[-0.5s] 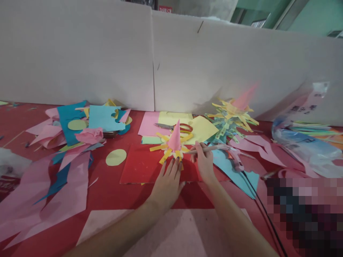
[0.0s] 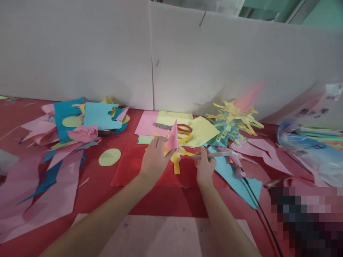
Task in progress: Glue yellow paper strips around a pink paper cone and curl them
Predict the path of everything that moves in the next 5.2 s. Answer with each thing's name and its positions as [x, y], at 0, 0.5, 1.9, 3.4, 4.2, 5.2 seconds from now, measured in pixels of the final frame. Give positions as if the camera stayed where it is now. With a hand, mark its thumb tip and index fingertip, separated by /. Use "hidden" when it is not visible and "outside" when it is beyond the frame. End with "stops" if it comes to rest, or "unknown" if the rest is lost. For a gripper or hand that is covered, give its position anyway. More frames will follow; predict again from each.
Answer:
pale pink pen: [211, 155] [212, 154] [194, 163] [191, 154] stops
left hand: [173, 148]/[169, 141] [174, 137]/[173, 127] [175, 180]/[172, 162] [178, 181]/[172, 166] stops
right hand: [203, 147]/[200, 156] [204, 146]/[201, 154] [176, 152]/[180, 159] [179, 146]/[180, 157] [176, 148]/[181, 158] [175, 148]/[179, 158]

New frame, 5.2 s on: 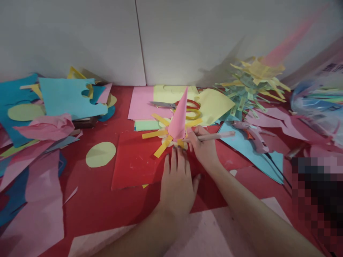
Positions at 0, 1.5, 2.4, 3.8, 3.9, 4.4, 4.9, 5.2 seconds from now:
pale pink pen: [210, 137] [207, 139] [207, 139] [206, 139] [208, 138] [204, 141] [204, 141] [220, 152]
right hand: [188, 130]/[195, 142] [184, 132]/[192, 143] [186, 133]/[193, 142] [187, 134]/[195, 143] [188, 132]/[196, 142] [184, 134]/[192, 143] [186, 134]/[193, 143] [196, 130]/[195, 138]

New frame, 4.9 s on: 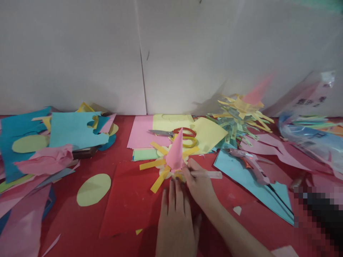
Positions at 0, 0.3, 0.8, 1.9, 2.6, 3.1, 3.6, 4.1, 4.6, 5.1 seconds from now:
pink paper cone with yellow strips: [175, 157] [175, 157] [174, 156] [172, 151] stops
pale pink pen: [202, 173] [219, 187] [190, 176] [204, 171] [202, 170] [204, 168] [201, 170] [205, 170] [203, 168] [202, 168]
right hand: [183, 166]/[191, 176] [193, 162]/[192, 170] [178, 164]/[181, 151] [180, 164]/[191, 171] [182, 162]/[190, 173] [186, 161]/[194, 172] [183, 162]/[190, 172] [182, 161]/[192, 173] [183, 164]/[192, 174] [183, 164]/[191, 173]

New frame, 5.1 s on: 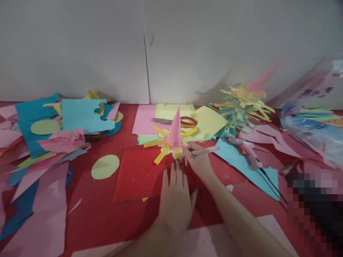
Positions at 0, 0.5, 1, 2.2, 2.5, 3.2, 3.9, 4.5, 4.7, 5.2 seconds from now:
pale pink pen: [200, 151] [201, 151] [201, 151] [200, 152] [202, 150] [208, 154] [207, 155] [206, 155] stops
left hand: [195, 186]/[183, 166] [195, 186]/[184, 167] [195, 186]/[183, 168] [194, 185]/[184, 168] [190, 181]/[184, 168] [158, 134]/[162, 143] [166, 138]/[170, 145] [170, 141]/[175, 146] [170, 142]/[176, 147] [175, 150]/[176, 147]
right hand: [183, 148]/[190, 156] [184, 146]/[191, 156] [184, 147]/[192, 155] [183, 147]/[191, 156] [186, 144]/[190, 153] [191, 145]/[192, 156] [189, 146]/[193, 157] [188, 147]/[192, 158] [190, 145]/[190, 157] [187, 147]/[190, 158]

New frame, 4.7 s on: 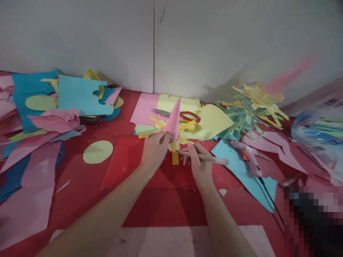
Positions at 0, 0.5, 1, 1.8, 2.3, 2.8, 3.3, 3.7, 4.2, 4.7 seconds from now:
left hand: [168, 136]/[173, 142] [172, 145]/[174, 142] stops

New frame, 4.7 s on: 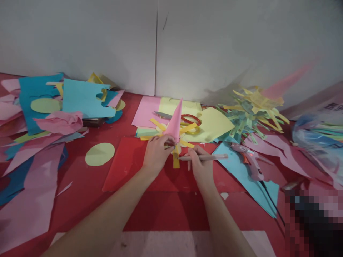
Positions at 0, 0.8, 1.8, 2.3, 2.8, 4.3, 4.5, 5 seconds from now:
pale pink pen: [204, 157] [203, 157] [202, 157] [202, 157] [203, 157] [211, 161] [210, 160] [206, 159]
left hand: [173, 147]/[175, 144] [173, 147]/[175, 144] [173, 147]/[175, 144] [173, 147]/[175, 144] [172, 147]/[175, 145] [167, 136]/[169, 139] [169, 137]/[171, 143] [172, 138]/[174, 147]
right hand: [189, 149]/[192, 160] [185, 148]/[192, 161] [185, 149]/[192, 161] [186, 154]/[193, 161] [187, 150]/[193, 161] [205, 144]/[199, 142] [205, 144]/[199, 142] [200, 143]/[195, 143]

